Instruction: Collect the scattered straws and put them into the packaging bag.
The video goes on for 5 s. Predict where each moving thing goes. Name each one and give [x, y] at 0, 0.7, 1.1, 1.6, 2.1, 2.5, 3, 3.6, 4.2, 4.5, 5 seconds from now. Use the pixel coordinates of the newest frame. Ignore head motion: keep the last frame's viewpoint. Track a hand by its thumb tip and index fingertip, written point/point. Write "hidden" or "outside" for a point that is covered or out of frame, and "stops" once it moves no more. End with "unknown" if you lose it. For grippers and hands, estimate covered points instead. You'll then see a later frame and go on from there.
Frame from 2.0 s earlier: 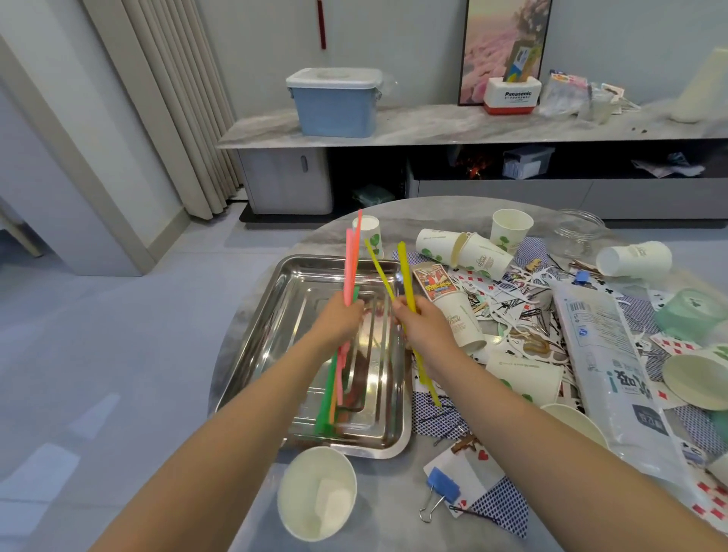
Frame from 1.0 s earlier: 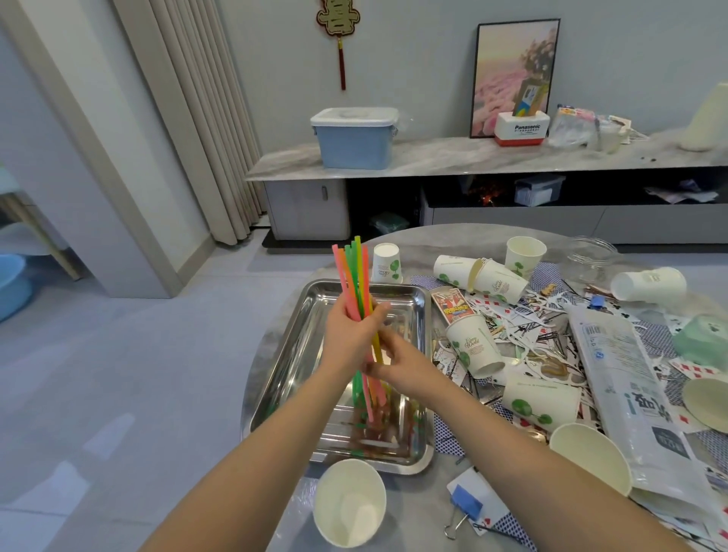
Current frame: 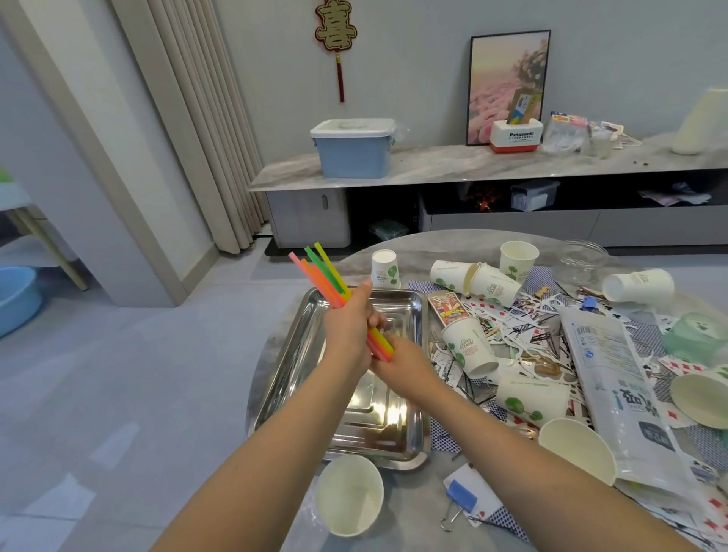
bunch of colorful straws: [346, 304] [687, 421] [726, 416] outside outside outside outside outside outside outside outside
white straw packaging bag: [620, 396] [620, 396] [617, 379] [646, 378] [700, 368] [701, 348] [705, 335] [698, 335] [692, 321] [686, 327] [679, 314]
left hand: [373, 285]/[366, 302] [668, 338]/[662, 379] [673, 499]/[636, 424] [673, 450]/[652, 432] outside outside/[727, 320] outside outside outside [727, 288]/outside [715, 275]/[711, 296]
right hand: [362, 353]/[367, 355] [642, 427]/[648, 425] [678, 411]/[699, 417] outside outside outside outside outside outside outside outside

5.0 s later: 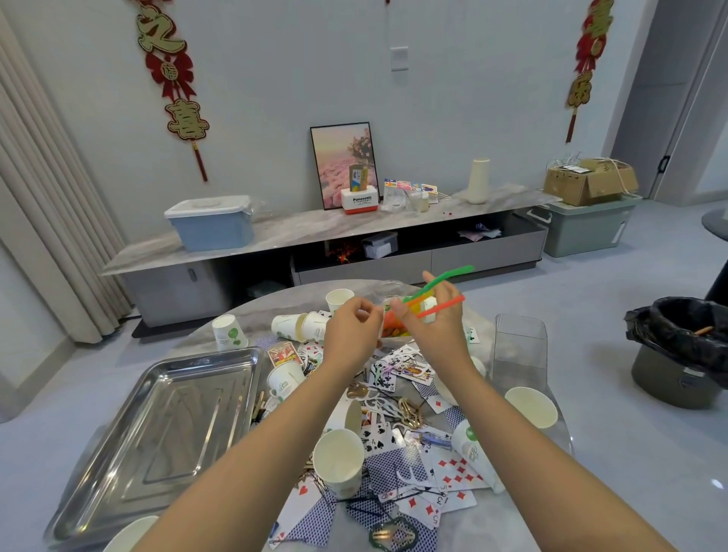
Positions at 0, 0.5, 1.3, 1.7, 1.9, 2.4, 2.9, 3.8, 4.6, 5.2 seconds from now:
bunch of colorful straws: [414, 311] [412, 339] [418, 331] [408, 323] [407, 321] [399, 325] [399, 312] [251, 373] [230, 492] [233, 497]
white straw packaging bag: [390, 330] [387, 345] [398, 338] [400, 330] [397, 324] [393, 331] [385, 346] [253, 362] [229, 440] [232, 443]
left hand: [379, 303]/[378, 317] [372, 309]/[374, 320] [402, 339]/[397, 349] [393, 324]/[389, 337] [393, 323]/[389, 335] [392, 325]/[383, 337] [383, 313]/[376, 324] [213, 288]/[203, 302] [218, 356]/[216, 336] [216, 363]/[212, 364]
right hand: [388, 299]/[416, 281] [415, 282]/[396, 304] [435, 283]/[412, 299] [452, 276]/[453, 254] [426, 291]/[409, 288] [408, 308]/[404, 273] [420, 299]/[413, 278] [274, 277]/[277, 284] [243, 343]/[244, 338] [246, 353]/[251, 341]

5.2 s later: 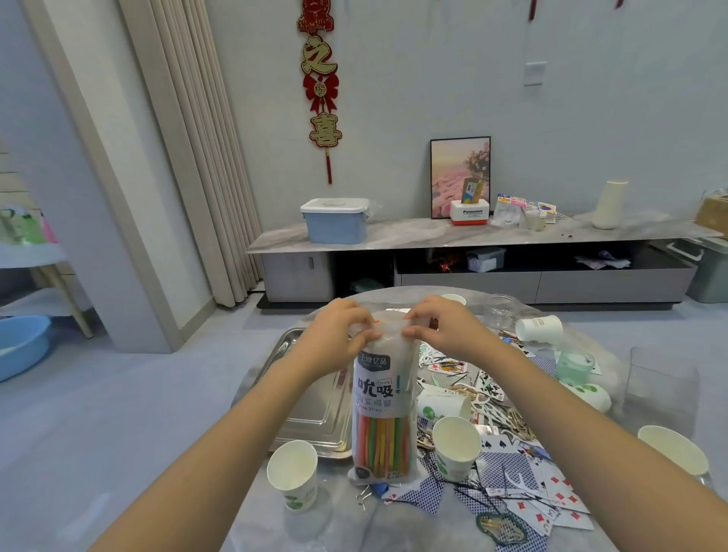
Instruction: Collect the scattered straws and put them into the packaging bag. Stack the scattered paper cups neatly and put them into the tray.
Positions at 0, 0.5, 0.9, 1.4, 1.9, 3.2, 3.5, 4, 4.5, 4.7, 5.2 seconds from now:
bunch of colorful straws: [382, 438] [380, 439] [386, 432] [395, 442] [404, 438] [399, 397] hidden hidden hidden hidden hidden
white straw packaging bag: [383, 396] [381, 399] [386, 392] [393, 401] [399, 399] [395, 357] [335, 305] [291, 375] [288, 386] stops
white paper cup with green leaves: [293, 473] [293, 473] [293, 473] [293, 473] [293, 473] [293, 473] [293, 473] [293, 473] [293, 473] [290, 479] [385, 432]
left hand: [379, 329]/[373, 330] [381, 332]/[378, 320] [375, 319]/[374, 318] [386, 321]/[384, 311] [387, 319]/[388, 333] [364, 275]/[357, 282] [310, 283]/[302, 283] [248, 409]/[263, 386] [281, 419]/[287, 422] [298, 440]/[301, 443] [382, 392]/[385, 394]
right hand: [401, 327]/[402, 319] [400, 329]/[399, 320] [401, 318]/[402, 315] [396, 314]/[396, 313] [390, 316]/[393, 318] [407, 280]/[406, 283] [347, 294]/[343, 296] [289, 412]/[287, 404] [292, 421]/[303, 433] [309, 442]/[318, 457] [403, 401]/[402, 415]

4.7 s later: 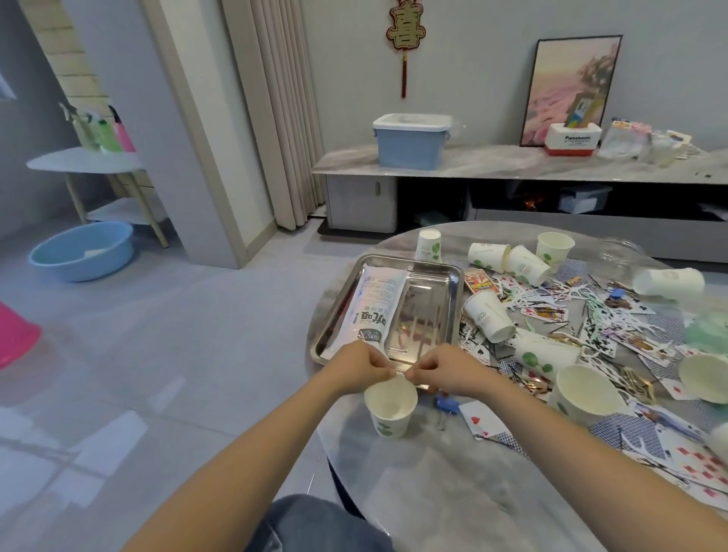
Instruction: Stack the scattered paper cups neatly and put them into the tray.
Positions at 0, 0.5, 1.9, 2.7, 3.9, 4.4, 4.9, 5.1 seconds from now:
white paper cup with green leaves: [390, 405] [505, 375] [642, 347] hidden hidden hidden hidden hidden
white paper cup with green leaves: [584, 396] [584, 396] [631, 358] hidden hidden hidden hidden hidden
white paper cup with green leaves: [546, 354] hidden [558, 363] [573, 339] [505, 289] [481, 272] [505, 274] [533, 283]
white paper cup with green leaves: [429, 246] [429, 246] [429, 246] [429, 246] [429, 246] [430, 244] [480, 254] [497, 268]
left hand: [393, 368]/[394, 371] [502, 332]/[502, 335] [565, 379]/[564, 334] [573, 358]/[577, 321] [504, 270]/[508, 260] [442, 241]/[408, 230] [477, 270]/[480, 240] [498, 283]/[503, 251]
right hand: [406, 372]/[414, 388] [525, 345]/[521, 360] [674, 341]/[660, 344] [572, 340]/[587, 316] [496, 299]/[508, 268] [472, 277]/[490, 253] [494, 279]/[514, 250] [520, 293]/[536, 255]

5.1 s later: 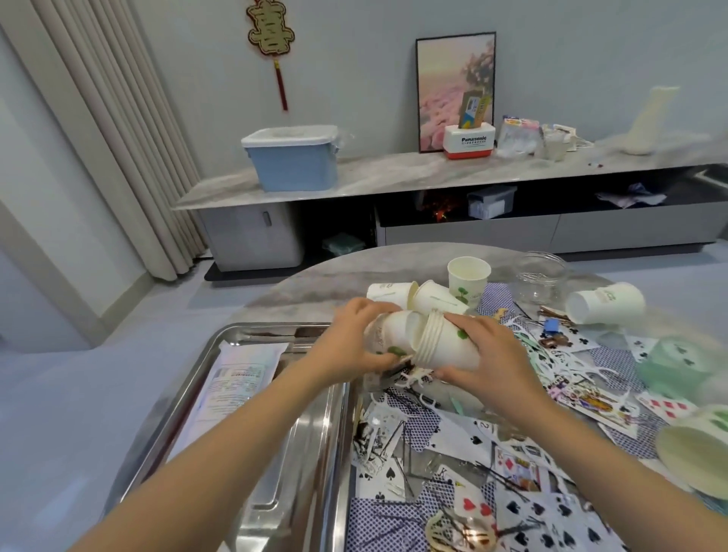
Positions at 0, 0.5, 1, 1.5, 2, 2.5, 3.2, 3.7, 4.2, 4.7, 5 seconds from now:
white paper cup with green leaves: [448, 344] [481, 374] [485, 327] [475, 325] [460, 324] [451, 309] [492, 323] [532, 321] [547, 330] [571, 373] [584, 400]
white paper cup with green leaves: [390, 295] [390, 295] [383, 295] [405, 283] [402, 274] [385, 291] [439, 297] hidden hidden hidden hidden
white paper cup with green leaves: [468, 281] [468, 281] [468, 281] [468, 281] [468, 281] [468, 281] [468, 281] [466, 272] [487, 302] hidden hidden
left hand: [399, 357]/[400, 306] [491, 343]/[461, 314] [432, 274]/[426, 266] [433, 290]/[454, 286] [425, 298]/[422, 278] [397, 286]/[387, 278] [434, 295]/[442, 294] [503, 268]/[498, 291] [486, 285]/[489, 291] [582, 368]/[558, 351] [617, 425]/[597, 399]
right hand: [431, 369]/[444, 306] [462, 397]/[464, 327] [478, 339]/[497, 302] [464, 337]/[486, 297] [451, 337]/[472, 300] [442, 321]/[462, 287] [475, 348]/[490, 295] [514, 342]/[533, 299] [533, 348]/[558, 307] [562, 404]/[566, 348] [679, 427]/[669, 393]

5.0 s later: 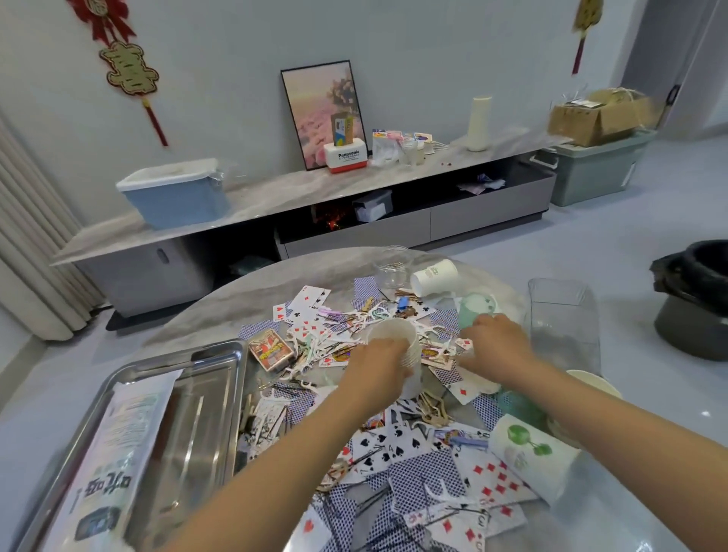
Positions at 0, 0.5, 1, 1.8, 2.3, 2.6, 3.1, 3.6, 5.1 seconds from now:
white paper cup with green leaves: [394, 351] [408, 346] [405, 321] [386, 301] [393, 311] [397, 340] [452, 427] [446, 445] [462, 438]
white paper cup with green leaves: [483, 362] [426, 288] [405, 310] hidden hidden hidden hidden hidden hidden
white paper cup with green leaves: [435, 278] [435, 278] [435, 278] [423, 286] [425, 271] [413, 310] hidden hidden hidden
white paper cup with green leaves: [535, 458] [535, 458] [535, 458] [535, 458] [535, 458] [535, 458] [521, 445] [500, 438] hidden
white paper cup with green leaves: [589, 389] [589, 389] [589, 389] [589, 389] [589, 389] [589, 389] [589, 389] [589, 389] [515, 397]
left hand: [412, 362]/[404, 347] [421, 362]/[394, 331] [432, 331]/[387, 284] [403, 308]/[365, 267] [408, 323]/[383, 287] [419, 355]/[388, 298] [480, 460]/[434, 375] [467, 479]/[438, 391] [483, 475]/[449, 391]
right hand: [457, 353]/[456, 332] [456, 265]/[446, 276] [423, 290]/[430, 314] [439, 283]/[438, 284] [445, 269]/[441, 266] [429, 306]/[426, 317] [517, 442]/[504, 402] [520, 479]/[498, 413] [537, 362]/[525, 347]

